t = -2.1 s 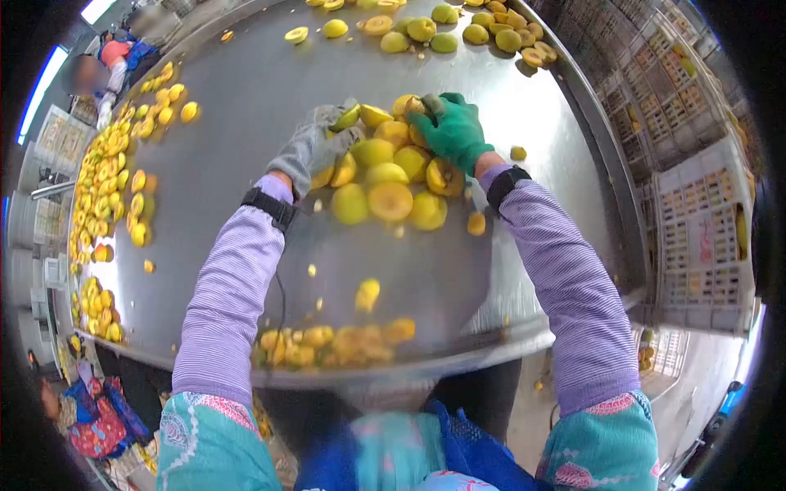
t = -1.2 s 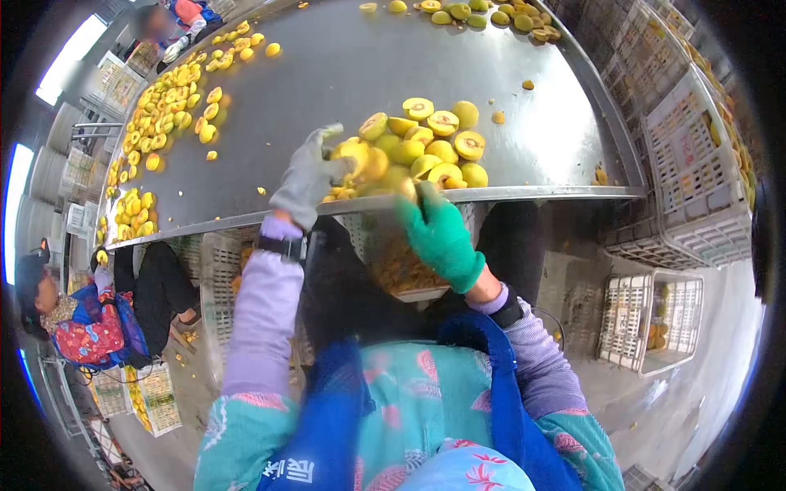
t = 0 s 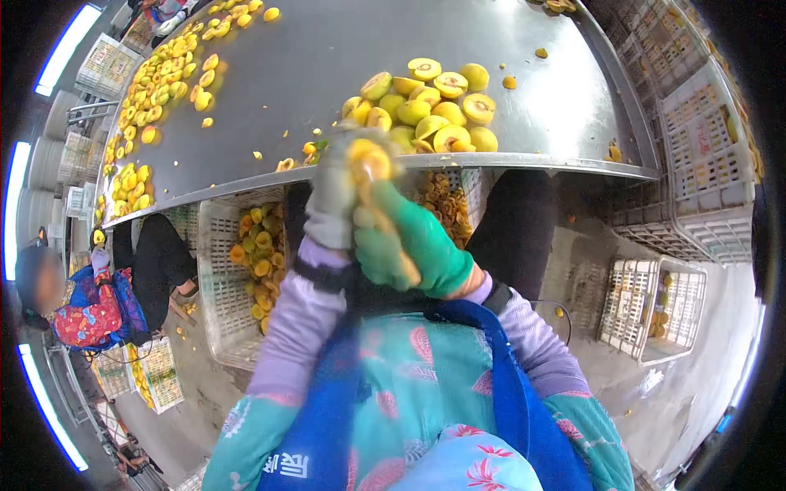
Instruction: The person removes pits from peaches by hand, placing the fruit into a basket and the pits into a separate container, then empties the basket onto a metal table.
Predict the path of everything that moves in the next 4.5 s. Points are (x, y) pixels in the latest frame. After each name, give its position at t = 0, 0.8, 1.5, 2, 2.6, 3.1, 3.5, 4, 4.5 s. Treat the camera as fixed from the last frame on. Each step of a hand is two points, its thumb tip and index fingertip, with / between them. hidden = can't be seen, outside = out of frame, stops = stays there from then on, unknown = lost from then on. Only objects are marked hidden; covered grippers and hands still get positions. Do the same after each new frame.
wooden-handled pitting knife: (383, 221) (389, 154) (382, 171) (393, 224) (376, 228) (423, 248) (420, 171) (422, 206) (424, 246)
yellow peach half: (356, 110) (349, 121) (378, 151) (361, 169) (355, 177) hidden hidden hidden hidden
yellow peach half: (378, 120) (378, 120) (378, 120) (378, 120) (378, 120) (378, 120) (359, 128) (400, 151) (418, 162)
left hand: (345, 125)/(384, 137) (324, 100)/(359, 96) (359, 123)/(383, 126) (352, 128)/(380, 149) (346, 141)/(370, 157) (301, 151)/(294, 127) (360, 125)/(353, 116) (404, 153)/(402, 133) (419, 132)/(431, 148)
right hand: (385, 179)/(375, 222) (388, 164)/(395, 166) (377, 181)/(376, 179) (386, 177)/(391, 218) (371, 188)/(376, 228) (419, 204)/(411, 219) (416, 169)/(412, 181) (390, 209)/(392, 198) (429, 185)/(404, 218)

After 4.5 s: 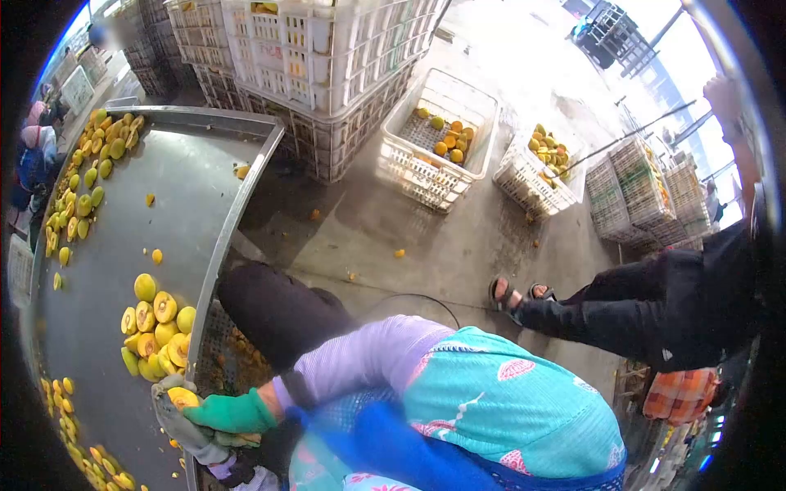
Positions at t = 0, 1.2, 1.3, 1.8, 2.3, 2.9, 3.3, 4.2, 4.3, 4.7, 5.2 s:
wooden-handled pitting knife: (233, 435) (232, 371) (224, 383) (183, 419) (225, 445) (246, 422) (185, 386) (217, 440) (189, 445) (237, 422) (178, 414)
yellow peach half: (179, 350) (179, 350) (177, 342) (166, 425) (179, 421) hidden hidden hidden hidden hidden hidden
yellow peach half: hidden hidden hidden (149, 384) (149, 384) (149, 384) (136, 385) (168, 414) (165, 413) hidden hidden
yellow peach half: hidden hidden hidden (164, 403) (164, 403) (164, 403) (164, 403) (164, 403) (164, 403) (164, 403) (163, 420)
left hand: (160, 391)/(174, 384) (166, 356)/(154, 340) (170, 347)/(160, 334) (148, 428)/(153, 407) (160, 427)/(164, 410) (150, 441)/(147, 436) (143, 382)/(136, 375) (156, 401)/(170, 397) (153, 417)/(163, 403) (159, 410)/(155, 410) (140, 427)/(146, 403)
right hand: (187, 420)/(211, 439) (207, 350)/(220, 374) (198, 366)/(206, 376) (201, 433)/(182, 425) (190, 442)/(209, 449) (217, 411)/(236, 428) (181, 393)/(188, 394) (179, 428)/(194, 446) (162, 427)/(179, 445) (207, 409)/(227, 428) (195, 425)/(177, 419)

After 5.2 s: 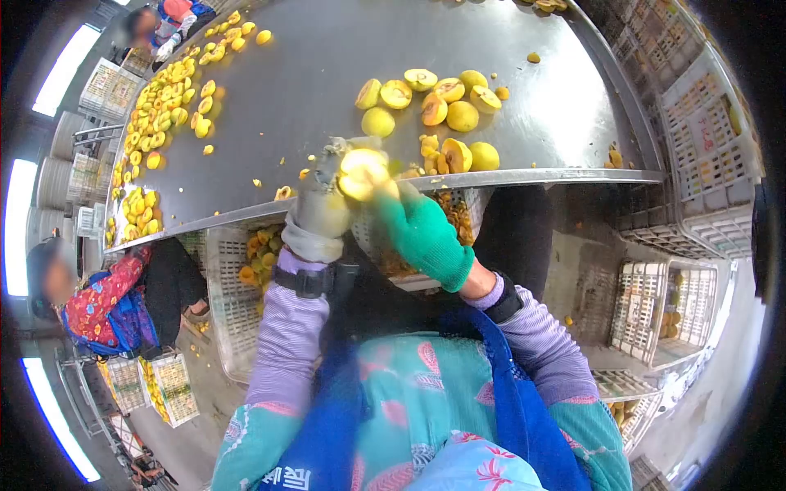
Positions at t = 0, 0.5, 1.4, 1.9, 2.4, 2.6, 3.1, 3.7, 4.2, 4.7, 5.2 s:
wooden-handled pitting knife: (386, 191) (388, 194) (394, 256) (433, 180) (398, 185) (393, 195) (408, 229) (422, 261) (398, 146) (380, 203) (379, 240)
yellow peach half: (362, 173) (382, 175) (269, 226) hidden hidden hidden hidden hidden hidden hidden hidden
yellow peach half: (378, 122) (378, 122) (378, 122) (381, 112) (389, 166) (388, 181) (316, 206) (252, 231) hidden hidden hidden
yellow peach half: (395, 93) (395, 93) (395, 93) (395, 93) (395, 93) (395, 93) (395, 93) (395, 93) (354, 111) (353, 183) (372, 182)
left hand: (338, 146)/(370, 143) (375, 164)/(382, 158) (267, 208)/(274, 203) (372, 98)/(387, 107) (375, 141)/(391, 149) (351, 155)/(377, 156) (416, 144)/(418, 153) (260, 169)/(259, 170) (371, 124)/(364, 106) (354, 170)/(358, 160) (358, 155)/(373, 159)
right hand: (382, 217)/(380, 194) (384, 216)/(376, 194) (393, 224)/(385, 258) (424, 182)/(417, 188) (390, 207)/(388, 183) (388, 227)/(379, 199) (403, 174)/(381, 210) (405, 227)/(398, 248) (391, 168)/(388, 144) (371, 223)/(374, 204) (361, 236)/(365, 224)

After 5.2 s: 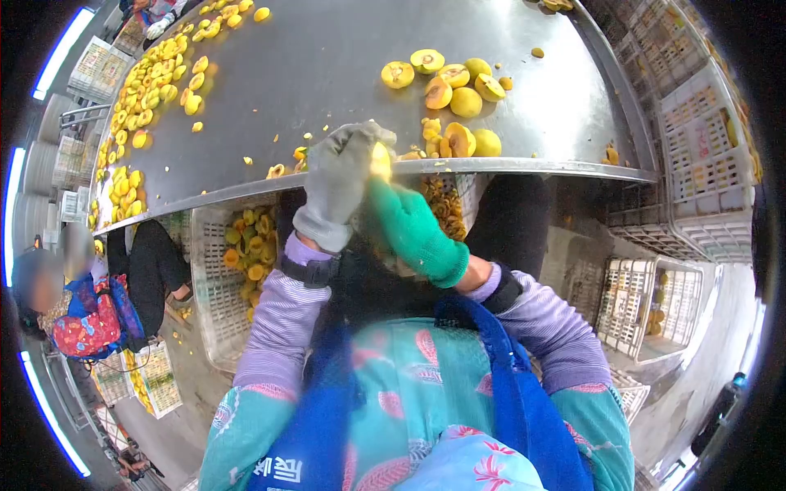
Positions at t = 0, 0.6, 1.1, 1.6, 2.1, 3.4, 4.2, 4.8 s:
wooden-handled pitting knife: (383, 221) (369, 234) (416, 221) (457, 133) (398, 161) (396, 214) (403, 192) (408, 178)
yellow peach half: (378, 161) (341, 174) (256, 217) hidden hidden hidden hidden hidden
yellow peach half: (397, 75) (397, 75) (397, 75) (394, 78) (386, 140) (379, 151) hidden hidden
yellow peach half: (437, 93) (437, 93) (437, 93) (437, 93) (437, 93) (437, 93) (411, 123) (385, 152)
left hand: (366, 132)/(380, 137) (321, 141)/(350, 150) (251, 178)/(258, 178) (411, 75)/(408, 70) (377, 114)/(389, 120) (374, 115)/(387, 131) (430, 85)/(442, 52) (366, 127)/(389, 126)
right hand: (364, 216)/(368, 204) (359, 185)/(365, 228) (414, 188)/(407, 212) (449, 141)/(447, 140) (400, 191)/(397, 160) (391, 158)/(386, 196) (414, 205)/(406, 240) (398, 197)/(405, 182)

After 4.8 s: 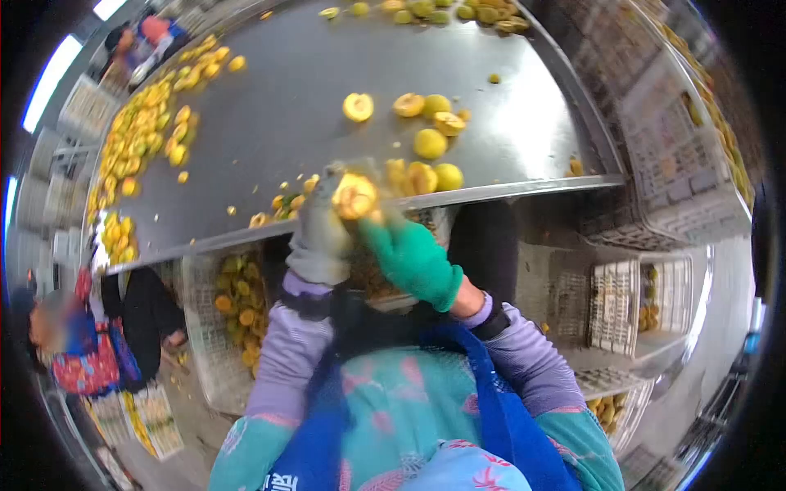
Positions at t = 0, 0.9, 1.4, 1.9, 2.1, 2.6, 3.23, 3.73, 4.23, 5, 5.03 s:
wooden-handled pitting knife: (373, 218) (376, 268) (356, 274) (386, 271) (389, 251) (365, 185) (364, 269) (365, 271) (389, 272) (388, 190) (386, 191)
yellow peach half: (354, 196) (351, 210) (341, 218) (236, 272) hidden hidden hidden hidden hidden hidden hidden
yellow peach half: (357, 107) (357, 107) (357, 107) (357, 107) (357, 107) (358, 171) (363, 196) (354, 202) (239, 265) hidden hidden
yellow peach half: (430, 144) (430, 144) (430, 144) (430, 144) (430, 144) (430, 144) (430, 144) (430, 144) (430, 144) (376, 177) (377, 179)
left hand: (333, 175)/(355, 172) (346, 182)/(359, 196) (343, 192)/(352, 204) (236, 239)/(235, 234) (309, 95)/(296, 92) (357, 156)/(366, 154) (364, 166)/(374, 182) (343, 172)/(359, 182) (247, 226)/(246, 220) (358, 152)/(386, 158) (358, 155)/(383, 160)
right hand: (365, 237)/(372, 223) (361, 215)/(354, 253) (344, 227)/(340, 262) (383, 233)/(368, 248) (383, 221)/(373, 256) (368, 206)/(361, 184) (362, 209)/(349, 237) (345, 213)/(343, 243) (373, 239)/(368, 266) (389, 209)/(385, 192) (386, 211)/(382, 194)

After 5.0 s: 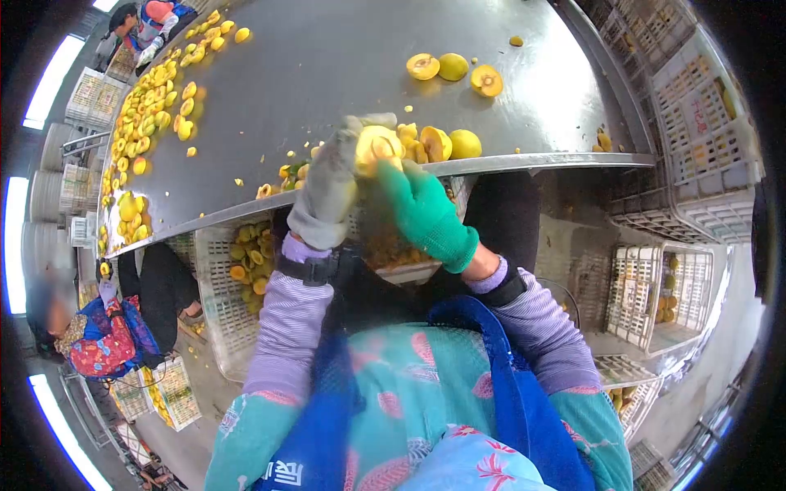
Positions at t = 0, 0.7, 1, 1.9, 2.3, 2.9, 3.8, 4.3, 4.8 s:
wooden-handled pitting knife: (387, 162) (372, 249) (370, 251) (390, 173) (382, 163) hidden hidden (330, 295) (342, 294)
yellow peach half: (378, 149) (367, 178) (262, 221) hidden hidden hidden hidden hidden hidden
yellow peach half: (435, 144) (435, 144) (435, 144) (379, 160) (377, 150) hidden hidden hidden hidden
left hand: (353, 123)/(385, 127) (360, 146)/(381, 159) (252, 202)/(267, 199) (371, 143)/(382, 136) (368, 150)/(373, 127) (370, 148)/(371, 144) (311, 190)/(309, 180) (273, 234)/(290, 241) (324, 220)/(330, 230)
right hand: (387, 184)/(382, 165) (365, 182)/(354, 221) (366, 208)/(362, 243) (389, 194)/(383, 183) (390, 207)/(377, 177) (369, 204)/(352, 212) (269, 243)/(258, 272) (289, 252)/(297, 278) (307, 256)/(304, 264)

